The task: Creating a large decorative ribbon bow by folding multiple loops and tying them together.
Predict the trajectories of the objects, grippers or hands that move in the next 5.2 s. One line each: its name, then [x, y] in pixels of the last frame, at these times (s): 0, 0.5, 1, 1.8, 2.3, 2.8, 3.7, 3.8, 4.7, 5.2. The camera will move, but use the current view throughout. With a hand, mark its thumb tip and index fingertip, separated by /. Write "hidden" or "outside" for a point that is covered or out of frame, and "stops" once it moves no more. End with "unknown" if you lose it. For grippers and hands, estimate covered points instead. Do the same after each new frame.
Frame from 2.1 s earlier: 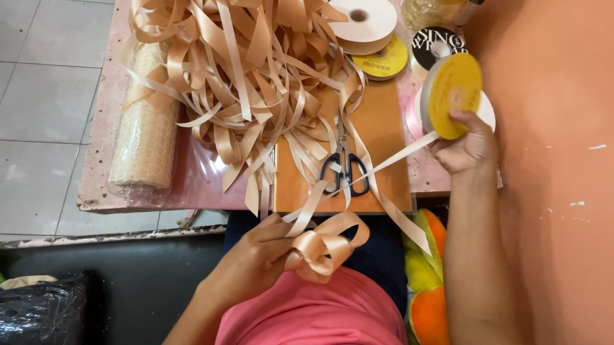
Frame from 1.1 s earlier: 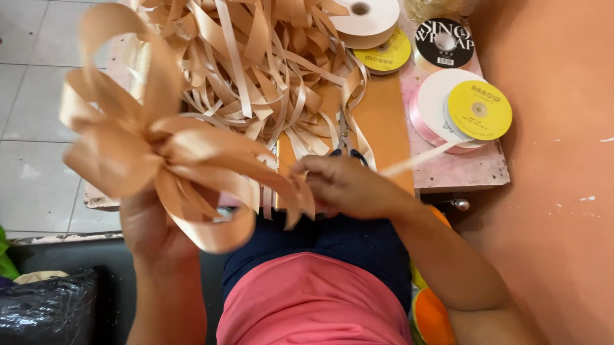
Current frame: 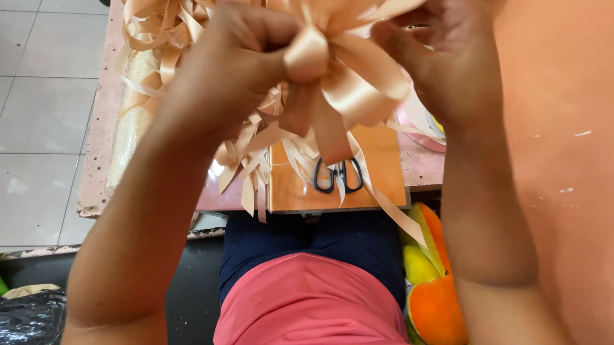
peach satin ribbon bow: [336, 62] [298, 50] [264, 39] [184, 202] [245, 219] [276, 221] [281, 230] [280, 230] [279, 201] [303, 234]
black-handled scissors: [338, 171] [333, 155] [357, 189] [380, 188] [351, 147] [344, 148] stops
thin pale ribbon strip: [369, 76] [368, 100] [367, 119] [319, 154] [303, 189] [303, 207] [306, 222] [305, 222] [374, 230] [326, 237]
right hand: [369, 30]/[376, 16] [323, 181]/[345, 160] [357, 225]/[343, 199] [394, 186]/[365, 204] [351, 190]/[353, 172] [295, 229]/[292, 225] [288, 233]/[286, 229] [289, 233]/[286, 232] [545, 248]/[522, 274] [329, 238]/[332, 236]

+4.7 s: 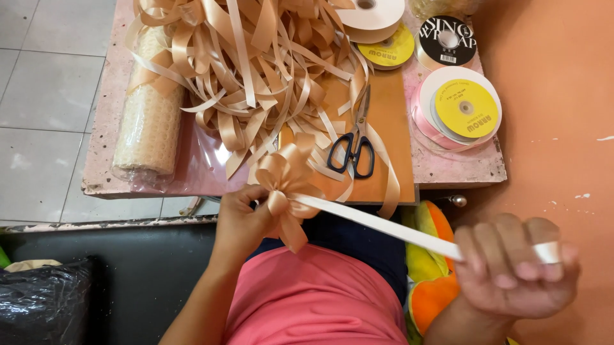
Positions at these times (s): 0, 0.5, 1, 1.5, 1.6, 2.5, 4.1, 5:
peach satin ribbon bow: [286, 192] [309, 226] [319, 212] [319, 193] [319, 191] [297, 161] [339, 153] [376, 97]
thin pale ribbon strip: [384, 226] [332, 231] [333, 236] [307, 232] [308, 233] [332, 232] hidden hidden
left hand: [279, 199]/[281, 207] [308, 229]/[300, 231] [318, 223]/[298, 236] [311, 214]/[304, 220] [318, 214]/[304, 219] [296, 180]/[292, 198] [332, 147]/[334, 167] [355, 102]/[359, 103]
right hand: [566, 255]/[539, 280] [336, 231]/[339, 230] [323, 242]/[328, 220] [310, 236]/[304, 224] [303, 235]/[303, 227] [370, 267]/[362, 260] [337, 140]/[336, 140] [354, 96]/[356, 101]

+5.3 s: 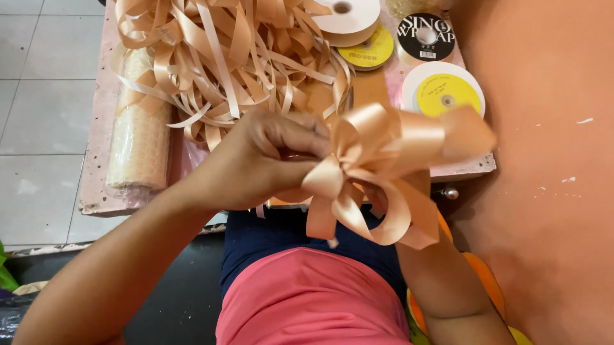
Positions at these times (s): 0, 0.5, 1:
left hand: [338, 172]/[346, 170] [337, 169]/[342, 176] [345, 163]/[353, 155]
right hand: [350, 164]/[349, 153] [353, 180]/[361, 181] [340, 183]/[352, 174]

